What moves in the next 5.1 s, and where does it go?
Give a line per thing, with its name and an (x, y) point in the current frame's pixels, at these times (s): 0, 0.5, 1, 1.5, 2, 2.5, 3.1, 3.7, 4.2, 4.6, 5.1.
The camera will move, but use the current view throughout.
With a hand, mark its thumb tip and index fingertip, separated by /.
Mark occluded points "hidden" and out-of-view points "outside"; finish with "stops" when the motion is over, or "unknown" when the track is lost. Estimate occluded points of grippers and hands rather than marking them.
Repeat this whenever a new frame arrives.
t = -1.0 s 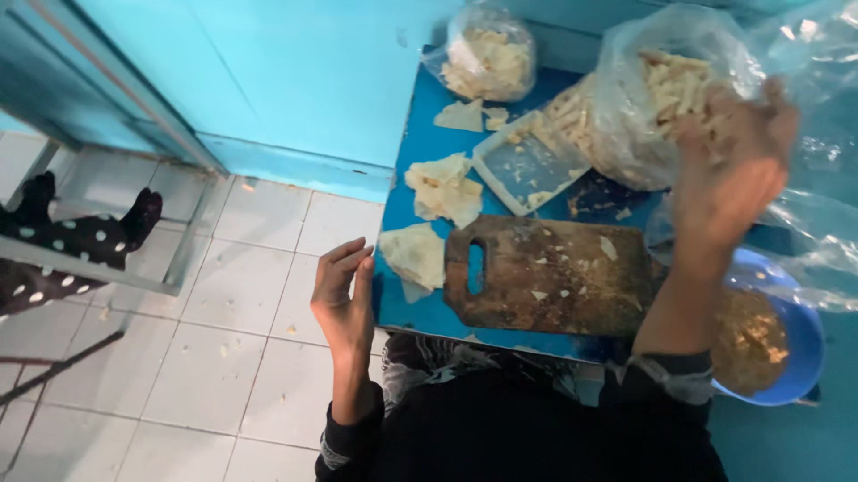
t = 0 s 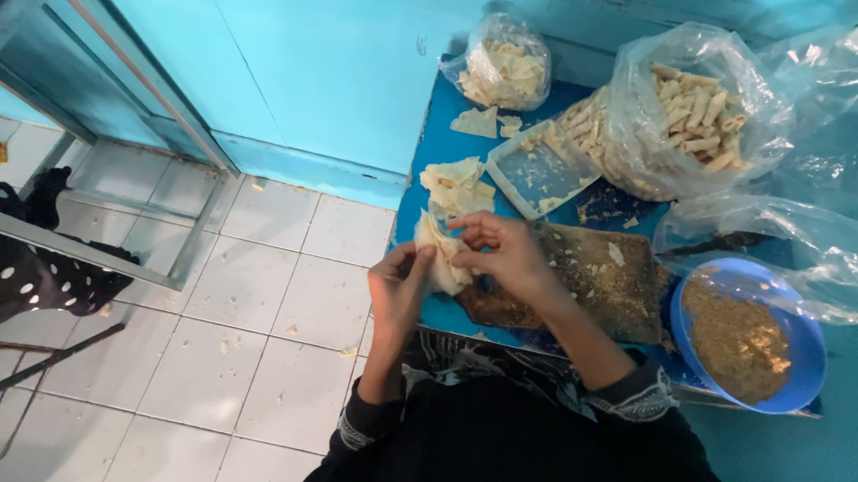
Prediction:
thick stack of pale pastry wrappers: (440, 254) (431, 257) (422, 241) (422, 248) stops
thin stack of pale pastry wrappers: hidden (495, 249) (626, 261) (522, 279) (492, 286) (470, 281) (496, 280) (504, 291) (465, 284) (462, 286) (477, 295)
single pale pastry wrapper: hidden hidden hidden hidden (565, 282) (537, 263) stops
left hand: (430, 249)/(433, 246) (429, 255)/(421, 245) (437, 241)/(431, 226) (496, 280)/(517, 285) (459, 277)/(483, 281) (431, 277)/(458, 274) (464, 290)/(488, 281) (498, 292)/(502, 278) (455, 283)/(458, 270) (455, 286)/(457, 273) (463, 293)/(471, 284)
right hand: (453, 260)/(449, 224) (505, 254)/(506, 216) (631, 275)/(665, 242) (534, 307)/(546, 283) (589, 277)/(580, 271) (565, 277)/(561, 259) (515, 298)/(514, 278) (563, 286)/(557, 282) (542, 283)/(549, 274) (558, 287)/(564, 275) (546, 287)/(563, 289)

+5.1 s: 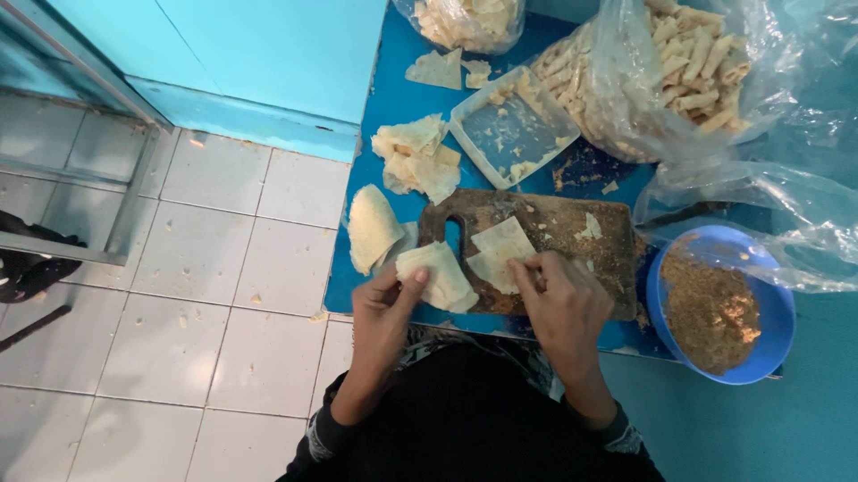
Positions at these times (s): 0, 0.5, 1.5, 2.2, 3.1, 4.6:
thick stack of pale pastry wrappers: (373, 228) (373, 228) (355, 216) (365, 206) (374, 202) (374, 202)
thin stack of pale pastry wrappers: (438, 276) (464, 275) (410, 251) (398, 251) stops
single pale pastry wrapper: hidden hidden (531, 280) (532, 280) (508, 289) (509, 278)
left hand: (423, 274)/(432, 262) (434, 272)/(461, 265) (409, 255)/(411, 226) (364, 235)/(355, 208) (484, 295)/(491, 274) (482, 300)/(491, 267)
right hand: (514, 261)/(531, 262) (488, 288)/(490, 272) (546, 284)/(550, 270) (540, 282)/(546, 261) (522, 294)/(538, 274) (510, 197)/(515, 176)

